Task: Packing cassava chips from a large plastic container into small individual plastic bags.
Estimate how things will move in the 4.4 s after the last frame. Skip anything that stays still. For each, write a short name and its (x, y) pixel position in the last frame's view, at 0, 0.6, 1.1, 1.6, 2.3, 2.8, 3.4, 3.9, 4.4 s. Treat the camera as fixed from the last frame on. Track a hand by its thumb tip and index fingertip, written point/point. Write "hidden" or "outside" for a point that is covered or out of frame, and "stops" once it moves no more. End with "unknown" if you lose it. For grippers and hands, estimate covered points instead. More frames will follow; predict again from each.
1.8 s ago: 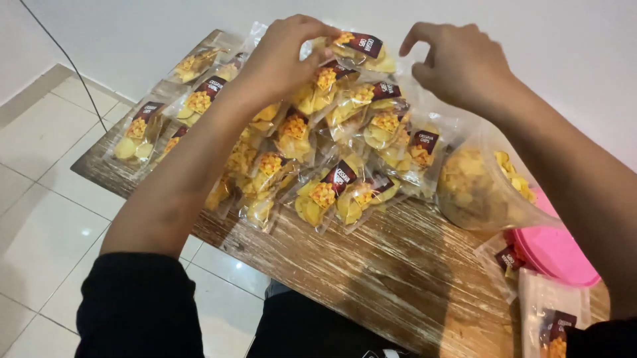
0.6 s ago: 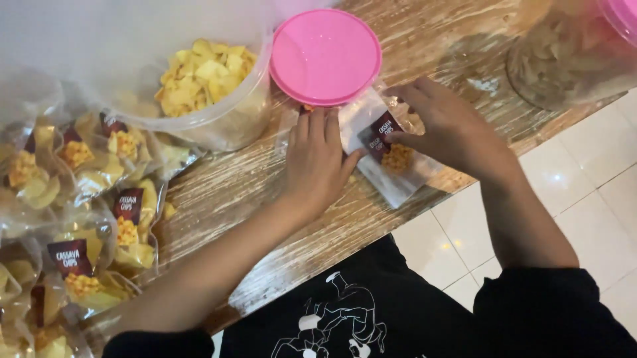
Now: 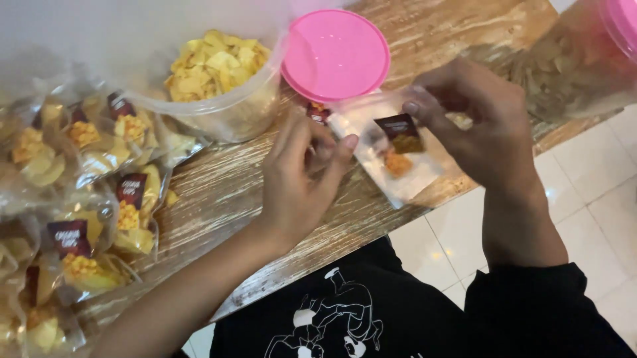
clear cassava chips bag with dark red label: (398, 142) (242, 183) (228, 194) (229, 201) (271, 213) (243, 218) (235, 204) stops
small handful of yellow cassava chips: hidden hidden hidden hidden hidden hidden hidden (228, 70) (176, 42)
left hand: (350, 143)/(333, 149) (220, 181)/(241, 192) (245, 184)/(248, 200) (269, 207)/(268, 214) (246, 214)/(269, 173) (201, 218)/(266, 190) (191, 203)/(256, 188) (185, 199)/(260, 184) (181, 193)/(260, 177)
right hand: (405, 104)/(413, 95) (240, 189)/(228, 166) (261, 177)/(257, 168) (260, 196)/(237, 190) (290, 229)/(288, 213) (207, 78)/(194, 69) (253, 85)/(233, 98) (234, 81)/(223, 67) (187, 56)/(143, 32)

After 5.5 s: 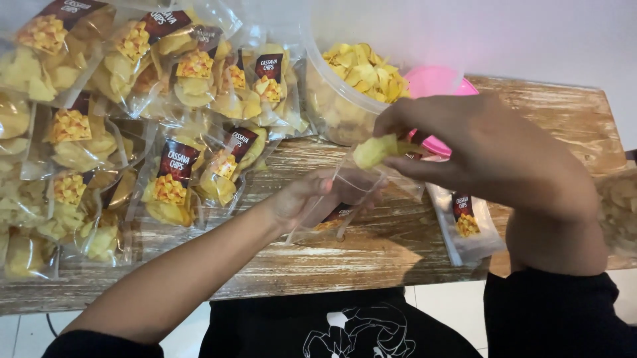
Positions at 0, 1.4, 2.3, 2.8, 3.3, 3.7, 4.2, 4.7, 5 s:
clear cassava chips bag with dark red label: (338, 203) (333, 200) (344, 189) (341, 188) (339, 194) (341, 192) (337, 190) (339, 192) (338, 196)
small handful of yellow cassava chips: (378, 150) (326, 213) (334, 204) (330, 204) hidden hidden hidden hidden hidden
small handful of yellow cassava chips: hidden hidden (398, 57) (399, 102) (357, 166) (345, 186) (342, 183) hidden hidden
small handful of yellow cassava chips: hidden hidden hidden hidden hidden hidden hidden (407, 61) (375, 132)
left hand: (332, 186)/(377, 181) (328, 178)/(367, 174) (327, 171)/(376, 168) (327, 174)/(366, 170) (325, 182)/(370, 169) (325, 178)/(367, 169) (325, 174)/(372, 145) (330, 182)/(376, 173) (330, 185)/(371, 173)
right hand: (393, 165)/(383, 144) (365, 93)/(360, 89) (391, 61)/(396, 40) (388, 104)/(396, 75) (374, 162)/(355, 145) (381, 70)/(376, 64) (384, 105)/(372, 115) (402, 79)/(407, 50) (373, 148)/(369, 134)

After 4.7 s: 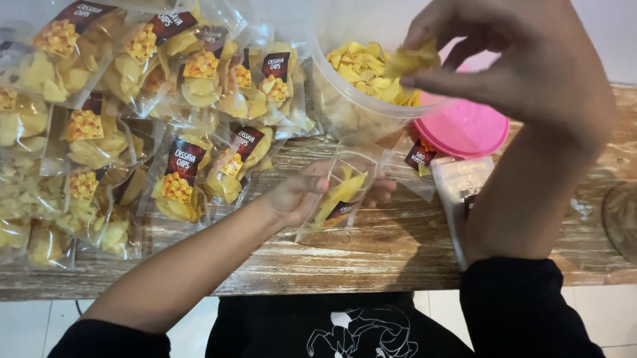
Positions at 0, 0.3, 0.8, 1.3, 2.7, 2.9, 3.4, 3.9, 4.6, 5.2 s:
small handful of yellow cassava chips: (411, 61) (375, 135) (354, 178) (344, 189) hidden hidden hidden hidden hidden hidden
small handful of yellow cassava chips: hidden hidden hidden hidden hidden hidden (391, 71) (408, 48) (424, 42) (378, 150)
left hand: (331, 185)/(381, 176) (331, 187)/(376, 175) (331, 191)/(383, 172) (331, 187)/(377, 174) (336, 181)/(367, 163) (335, 181)/(373, 154) (335, 180)/(373, 172) (332, 181)/(373, 171) (332, 179)/(369, 170) (333, 190)/(376, 186)
right hand: (406, 79)/(412, 49) (372, 152)/(368, 137) (382, 171)/(365, 157) (387, 93)/(385, 85) (398, 105)/(384, 117) (404, 109)/(376, 104) (403, 79)/(377, 54) (407, 56)/(398, 29) (428, 53)/(423, 31) (388, 145)/(366, 134)

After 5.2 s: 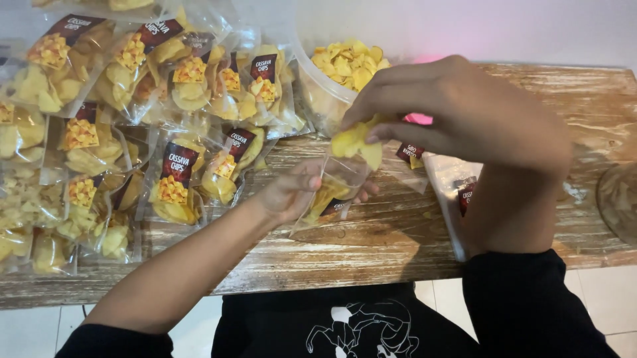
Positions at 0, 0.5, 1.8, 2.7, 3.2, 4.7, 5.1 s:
clear cassava chips bag with dark red label: (329, 195) (332, 194) (328, 187) (333, 168) (331, 169) (316, 167) (314, 173)
small handful of yellow cassava chips: (358, 141) (354, 142) (328, 172) hidden hidden hidden hidden
left hand: (322, 184)/(365, 179) (321, 182)/(365, 175) (307, 175)/(362, 163) (312, 193)/(377, 162) (307, 187)/(372, 163) (311, 134)/(317, 116) (300, 134)/(308, 121)
right hand: (368, 136)/(347, 127) (366, 126)/(344, 130) (372, 147)/(360, 134) (376, 173)/(344, 144) (364, 176)/(335, 150) (326, 121)/(329, 121) (335, 121)/(336, 124)

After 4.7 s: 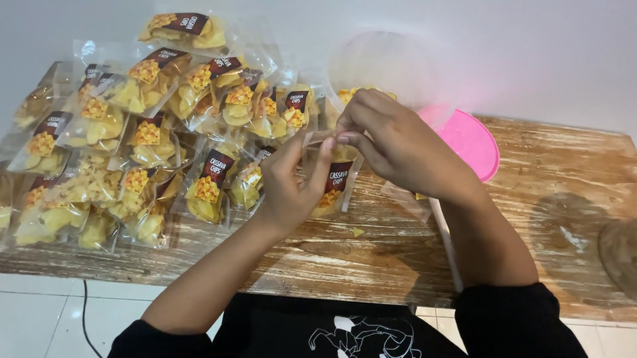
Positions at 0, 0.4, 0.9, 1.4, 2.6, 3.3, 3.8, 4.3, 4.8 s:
clear cassava chips bag with dark red label: (331, 174) (329, 177) (328, 179) (251, 171) (106, 60) (68, 61) hidden hidden hidden
left hand: (331, 144)/(337, 132) (322, 143)/(330, 134) (312, 146)/(322, 143) (211, 119)/(218, 116) (59, 65)/(77, 66) (18, 53)/(29, 48) (445, 236)/(451, 166) (467, 253)/(462, 216) (462, 254)/(464, 214)
right hand: (343, 136)/(346, 136) (351, 135)/(351, 138) (339, 143)/(332, 146) (254, 110)/(250, 114) (130, 22)/(127, 21) unknown

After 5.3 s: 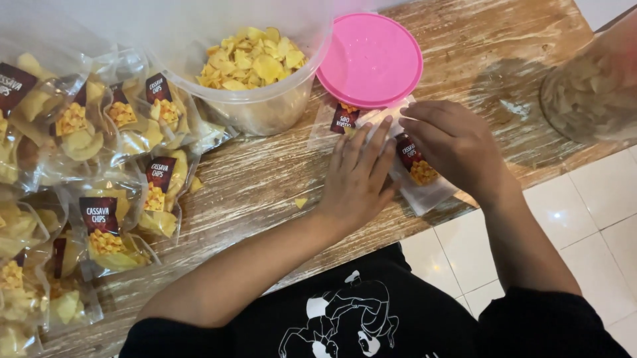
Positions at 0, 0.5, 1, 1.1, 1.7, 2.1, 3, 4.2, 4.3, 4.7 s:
clear cassava chips bag with dark red label: (415, 159) (414, 158) (384, 169) (323, 180) (253, 163) (254, 170) (240, 167) (300, 206) (279, 207) (263, 181)
left hand: (399, 182)/(395, 142) (398, 181)/(397, 149) (368, 188)/(360, 174) (284, 189)/(308, 178) (300, 191)/(276, 176) (280, 175)/(281, 178) (267, 180)/(265, 196) (297, 213)/(336, 187) (254, 206)/(321, 180) (225, 173)/(289, 130)
right hand: (405, 130)/(401, 128) (411, 126)/(415, 127) (411, 163)/(427, 158) (351, 174)/(353, 167) (279, 188)/(280, 178) (290, 186)/(293, 182) (281, 176)/(278, 174) (321, 220)/(294, 216) (287, 187)/(274, 184) (258, 82)/(208, 55)

